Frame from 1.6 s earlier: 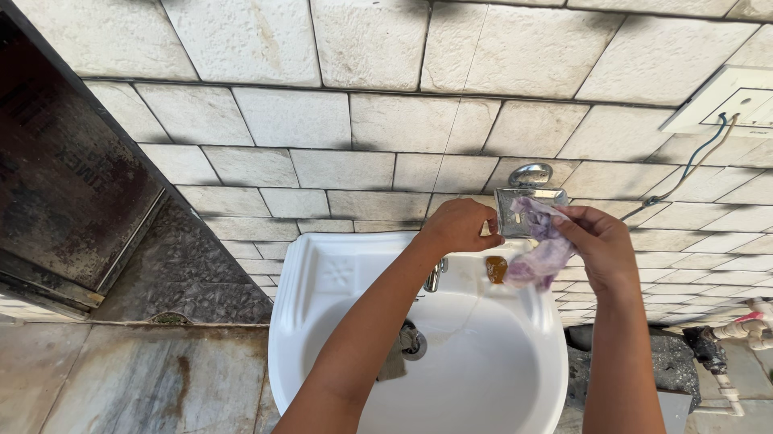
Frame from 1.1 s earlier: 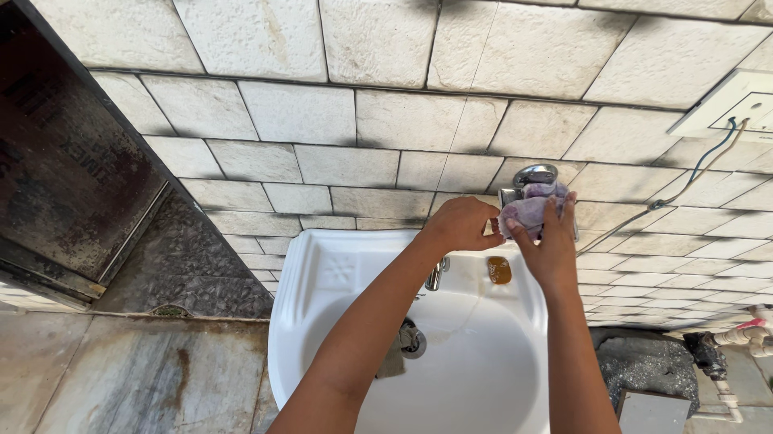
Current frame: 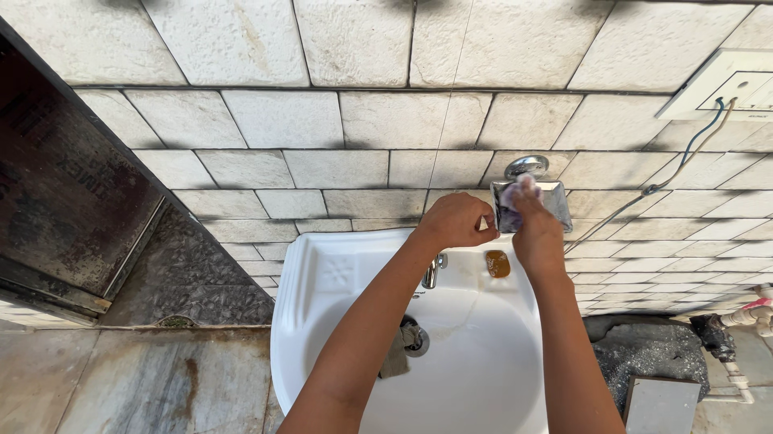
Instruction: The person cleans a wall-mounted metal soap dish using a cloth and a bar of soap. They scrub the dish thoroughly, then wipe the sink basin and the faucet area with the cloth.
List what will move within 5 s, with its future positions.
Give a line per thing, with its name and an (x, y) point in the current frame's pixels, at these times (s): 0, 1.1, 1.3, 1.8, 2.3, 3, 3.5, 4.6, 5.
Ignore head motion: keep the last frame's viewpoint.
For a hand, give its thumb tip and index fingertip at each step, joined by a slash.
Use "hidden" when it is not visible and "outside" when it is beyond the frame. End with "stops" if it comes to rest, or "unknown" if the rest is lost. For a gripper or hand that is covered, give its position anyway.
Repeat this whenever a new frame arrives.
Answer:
purple and white cloth: (517, 195) (502, 204) (544, 200) (497, 199) (509, 200) (508, 201) (549, 189) (501, 182) (502, 184)
right hand: (531, 224)/(511, 192) (513, 249)/(498, 210) (557, 232)/(546, 193) (512, 243)/(494, 205) (533, 240)/(512, 208) (532, 242)/(515, 208) (558, 226)/(546, 193) (506, 221)/(494, 185) (501, 220)/(494, 190)

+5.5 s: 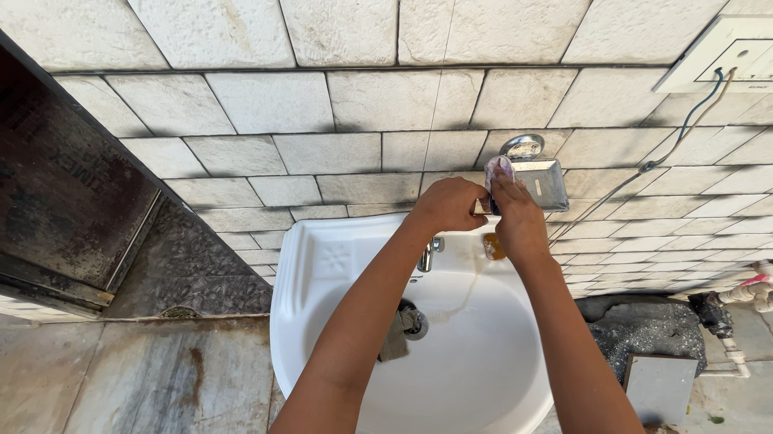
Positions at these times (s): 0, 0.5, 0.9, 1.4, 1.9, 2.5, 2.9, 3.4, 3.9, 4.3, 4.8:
purple and white cloth: (499, 172) (511, 167) (501, 186) (502, 188) (541, 165) (500, 179) (501, 179) (533, 165) (504, 180) (508, 182) (506, 194)
right hand: (511, 211)/(493, 184) (532, 203)/(516, 168) (513, 228)/(498, 199) (524, 228)/(502, 202) (549, 199)/(537, 167) (526, 214)/(506, 191) (530, 218)/(505, 187) (547, 208)/(530, 176) (521, 216)/(503, 188) (520, 223)/(503, 200) (519, 228)/(497, 206)

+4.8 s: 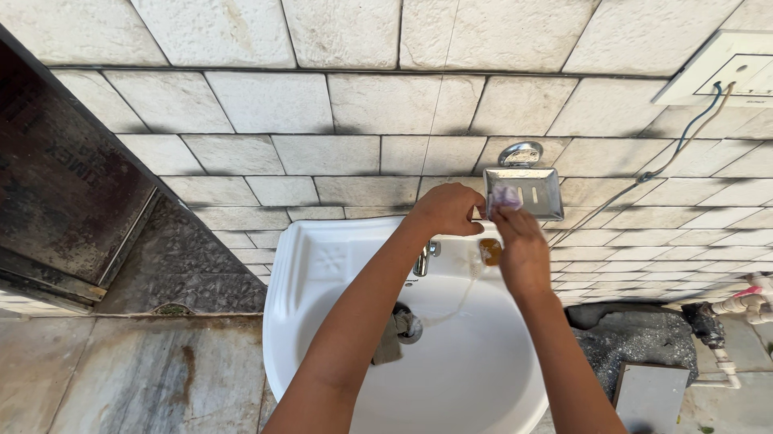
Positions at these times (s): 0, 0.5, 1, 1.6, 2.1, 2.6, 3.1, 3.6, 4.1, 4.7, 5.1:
purple and white cloth: (504, 200) (502, 172) (491, 176) (589, 220) (535, 229) (500, 229) (514, 221) (544, 187) (502, 181) (516, 180) (508, 201)
left hand: (477, 232)/(475, 219) (474, 232)/(473, 221) (477, 232)/(479, 220) (493, 217)/(474, 216) (494, 219)/(473, 208) (493, 217)/(467, 212) (493, 221)/(465, 214) (491, 225)/(463, 216) (484, 227)/(470, 218) (478, 229)/(476, 215) (474, 229)/(474, 218)
right hand: (516, 235)/(495, 212) (491, 209)/(496, 177) (504, 220)/(487, 187) (589, 236)/(599, 204) (550, 216)/(543, 194) (512, 209)/(501, 191) (526, 202)/(517, 181) (529, 204)/(524, 184) (509, 210)/(493, 182) (522, 212)/(504, 185) (518, 229)/(494, 204)

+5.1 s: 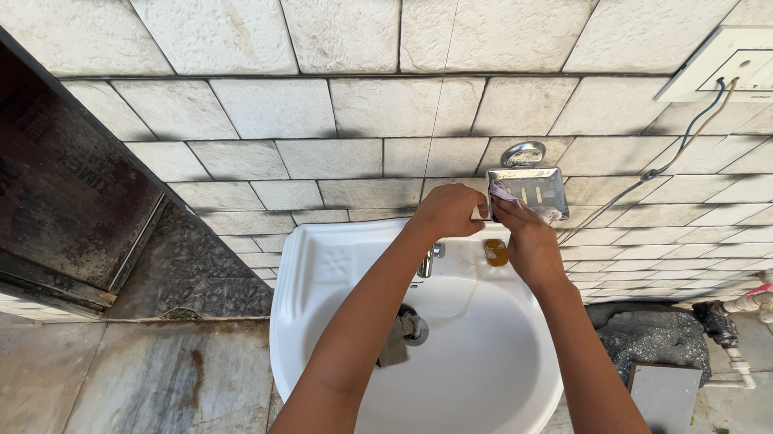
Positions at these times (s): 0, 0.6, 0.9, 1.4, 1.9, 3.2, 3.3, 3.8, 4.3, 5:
purple and white cloth: (512, 200) (509, 194) (504, 215) (541, 238) (493, 245) (482, 247) (475, 250) (472, 250) (460, 256) (483, 308)
grey and black rag bundle: (395, 342) (395, 342) (395, 342) (395, 342) (395, 342) (395, 342) (382, 322) (405, 332) (344, 245) (340, 245)
left hand: (479, 228)/(479, 218) (477, 226)/(479, 215) (480, 226)/(481, 214) (477, 223)/(479, 216) (479, 221)/(479, 216) (394, 280)/(394, 278) (405, 329)/(395, 306) (411, 331)/(403, 325) (348, 248)/(322, 228) (436, 212)/(432, 216)
right hand: (524, 228)/(499, 203) (518, 230)/(498, 206) (515, 226)/(505, 211) (514, 260)/(549, 234) (459, 271)/(467, 247) (466, 280)/(462, 253) (469, 279)/(459, 256) (479, 268)/(472, 249) (438, 271)/(441, 254) (485, 328)/(468, 313)

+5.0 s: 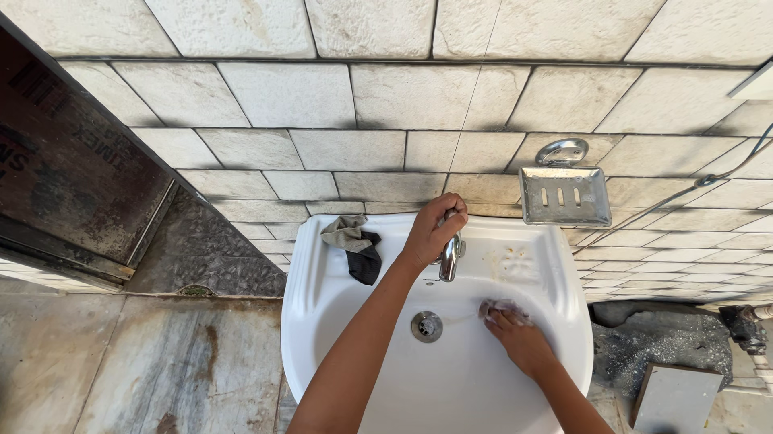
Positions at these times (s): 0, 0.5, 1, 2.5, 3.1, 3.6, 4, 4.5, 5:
purple and white cloth: (502, 315) (457, 355) (410, 379) (451, 373) (464, 351) (570, 185) (603, 188) (538, 173) (695, 160)
amber soap bar: hidden hidden hidden (414, 373) (429, 338) stops
left hand: (462, 217)/(457, 220) (458, 216)/(455, 219) (460, 219)/(457, 222) (460, 214)/(459, 218) (458, 212)/(457, 218) (459, 215)/(459, 221) (456, 214)/(457, 221) (454, 211)/(456, 219) (495, 207)/(489, 212)
right hand: (504, 336)/(486, 319) (441, 397)/(441, 360) (404, 420)/(399, 384) (447, 356)/(445, 349) (477, 357)/(467, 329) (549, 193)/(567, 165) (574, 212)/(578, 178) (534, 213)/(529, 170) (684, 164)/(742, 138)

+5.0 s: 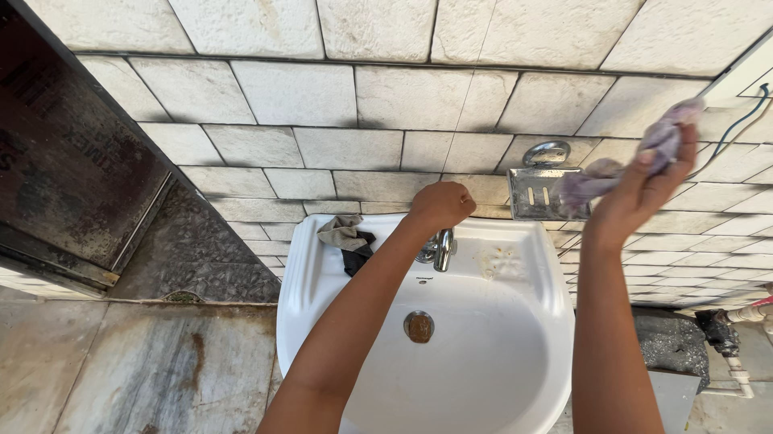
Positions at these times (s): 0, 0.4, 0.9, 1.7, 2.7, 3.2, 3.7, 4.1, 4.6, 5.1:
purple and white cloth: (640, 157) (546, 188) (532, 160) (548, 188) (536, 186) (508, 180) (604, 224) (518, 232) (529, 242) (514, 247)
left hand: (474, 203)/(469, 209) (511, 198)/(497, 212) (506, 209)/(497, 219) (511, 205)/(497, 219) (496, 214)/(498, 218) (494, 216)/(500, 221) (501, 201)/(497, 218) (503, 201)/(496, 219) (500, 189)/(481, 207) (488, 205)/(469, 218)
right hand: (631, 160)/(676, 137) (537, 198)/(541, 180) (535, 167)/(540, 154) (545, 194)/(544, 179) (525, 197)/(536, 181) (510, 214)/(498, 184) (592, 224)/(597, 208) (539, 216)/(535, 197) (523, 243)/(528, 232) (491, 262)/(494, 242)

